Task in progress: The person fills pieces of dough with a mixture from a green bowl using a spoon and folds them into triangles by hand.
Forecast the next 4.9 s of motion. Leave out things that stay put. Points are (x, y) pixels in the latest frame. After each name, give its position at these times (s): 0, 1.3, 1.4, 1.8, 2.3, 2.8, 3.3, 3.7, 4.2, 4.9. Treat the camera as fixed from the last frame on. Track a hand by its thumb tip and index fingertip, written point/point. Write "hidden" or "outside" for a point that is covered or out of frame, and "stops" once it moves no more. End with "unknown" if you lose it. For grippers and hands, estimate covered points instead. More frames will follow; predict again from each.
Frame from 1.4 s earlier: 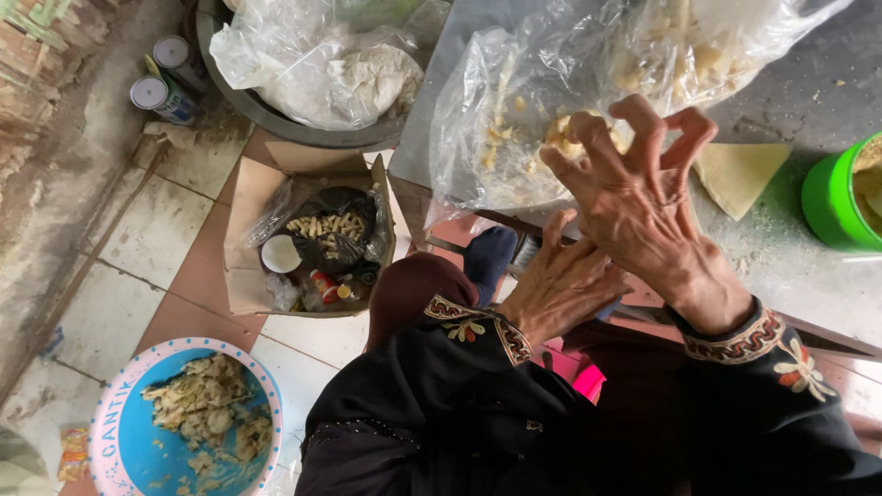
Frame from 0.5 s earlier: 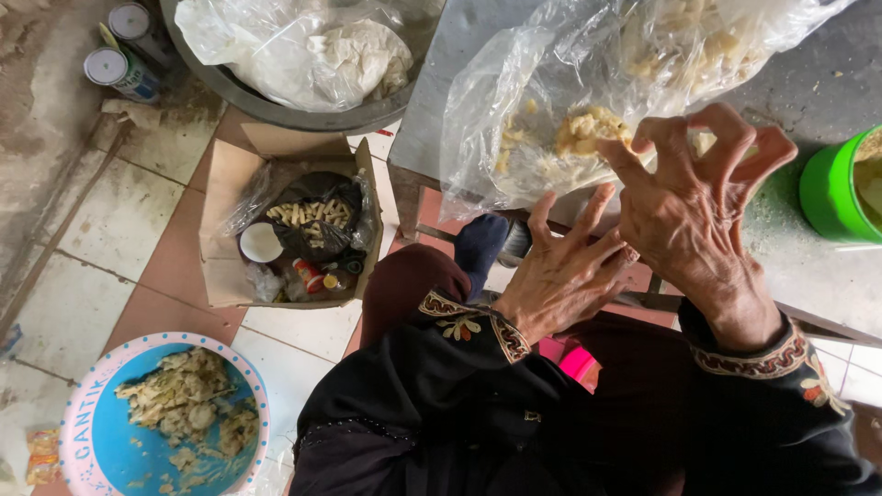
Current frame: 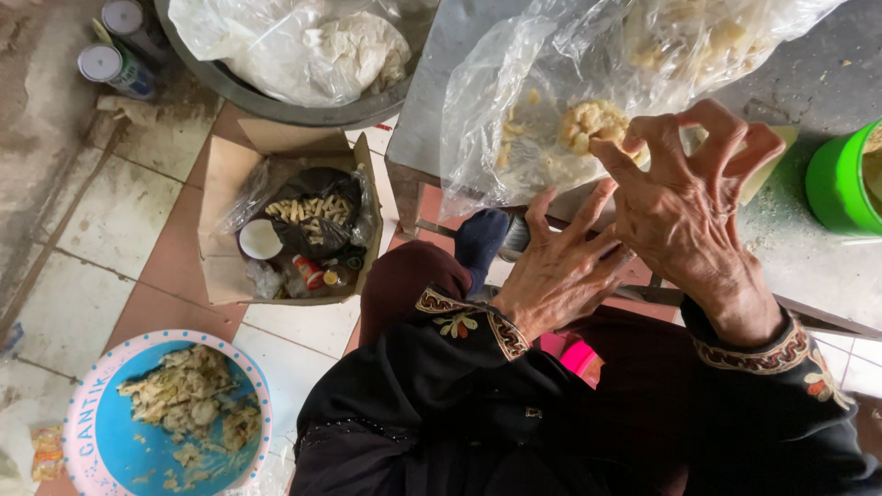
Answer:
left hand: (615, 275)/(633, 240) (638, 291)/(649, 240) (641, 289)/(650, 239) (641, 289)/(649, 238) (638, 291)/(649, 240) (638, 292)/(649, 239) (639, 291)/(649, 240) (637, 287)/(647, 240) stops
right hand: (605, 173)/(593, 152) (721, 214)/(707, 196) (728, 213)/(712, 195) (723, 227)/(705, 208) (724, 224)/(709, 204) (738, 225)/(721, 217) (725, 218)/(707, 212) (728, 238)/(711, 232) (725, 234)/(705, 217) (720, 248)/(706, 229)

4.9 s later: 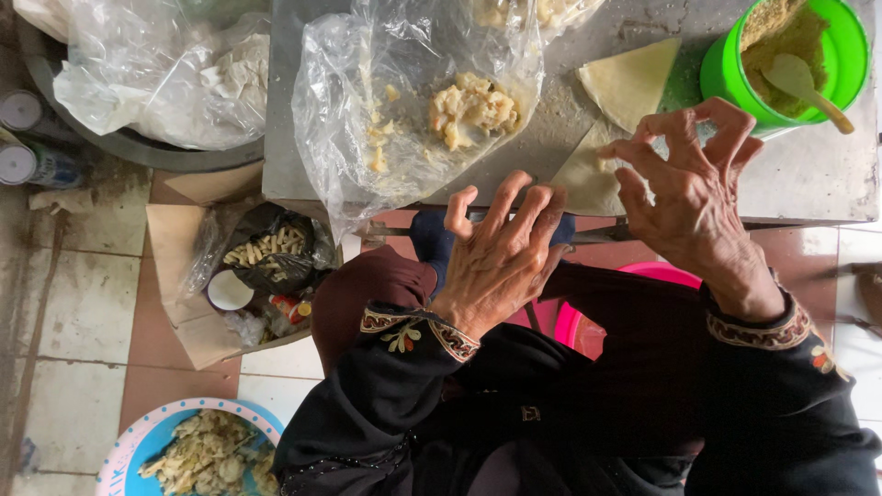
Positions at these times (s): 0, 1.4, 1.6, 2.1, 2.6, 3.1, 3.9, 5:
small cream spoon: (805, 90) (805, 90) (805, 90) (798, 84) (862, 97) (669, 173) (666, 168) (821, 104)
left hand: (557, 240)/(555, 192) (558, 237)/(548, 188) (559, 241)/(548, 189) (558, 225)/(568, 187) (555, 207)/(571, 196) (527, 215)/(562, 196) (537, 217)/(568, 196) (566, 208)/(587, 182)
right hand: (633, 178)/(613, 162) (545, 111)/(542, 88) (748, 92)/(775, 70) (831, 96)/(814, 125) outside (726, 156)/(701, 153) (731, 145)/(709, 152) (783, 159)/(822, 119)

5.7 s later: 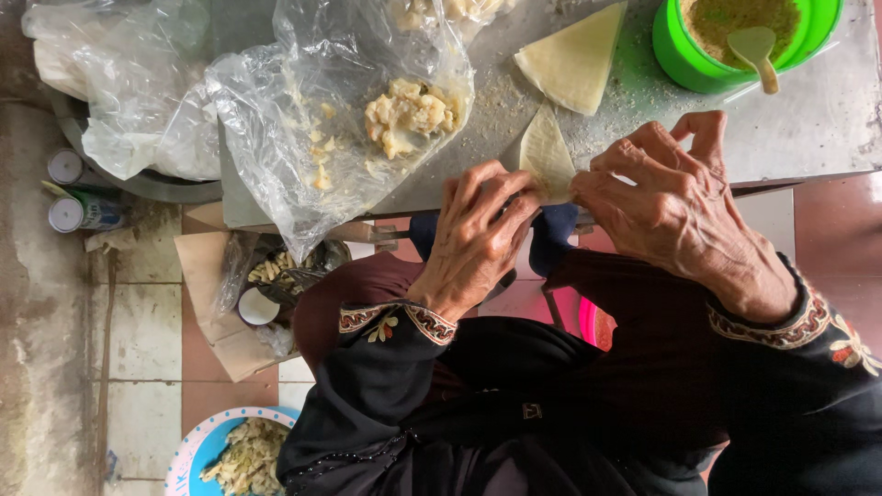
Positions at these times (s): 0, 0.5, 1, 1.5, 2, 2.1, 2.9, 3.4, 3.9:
triangular dough wrapper: (547, 160) (547, 158) (543, 154) (548, 150) (550, 148) (551, 144) (551, 149) (540, 152) (522, 152)
left hand: (527, 219)/(538, 197) (530, 210)/(539, 189) (528, 209)/(532, 188) (524, 186)/(538, 162) (523, 183)/(537, 153) (526, 190)/(538, 161) (527, 180)/(538, 152) (518, 180)/(530, 160) (527, 175)/(531, 165)
right hand: (580, 201)/(576, 182) (561, 200)/(562, 182) (560, 205)/(553, 187) (559, 180)/(561, 169) (560, 175)/(562, 163) (561, 181)/(559, 168) (557, 174)/(562, 161) (552, 184)/(548, 162) (561, 200)/(557, 166)

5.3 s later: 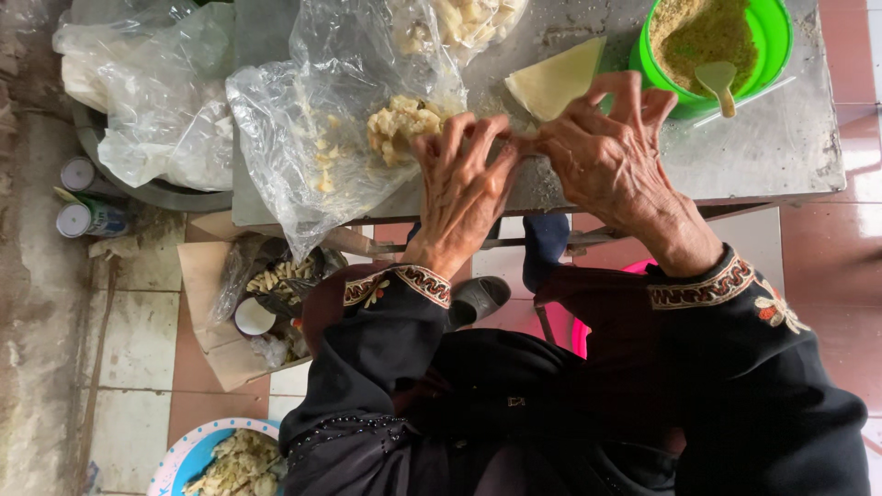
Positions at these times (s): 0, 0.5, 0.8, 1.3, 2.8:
triangular dough wrapper: (557, 80) (557, 80) (557, 80) (557, 80) (560, 105)
left hand: (511, 164)/(523, 140) (510, 160)/(512, 127) (506, 161)/(511, 118) (490, 158)/(478, 109) (524, 173)/(467, 90)
right hand: (542, 142)/(544, 134) (549, 132)/(544, 122) (537, 135)/(543, 122) (601, 43)/(603, 35) (604, 87)/(591, 109)

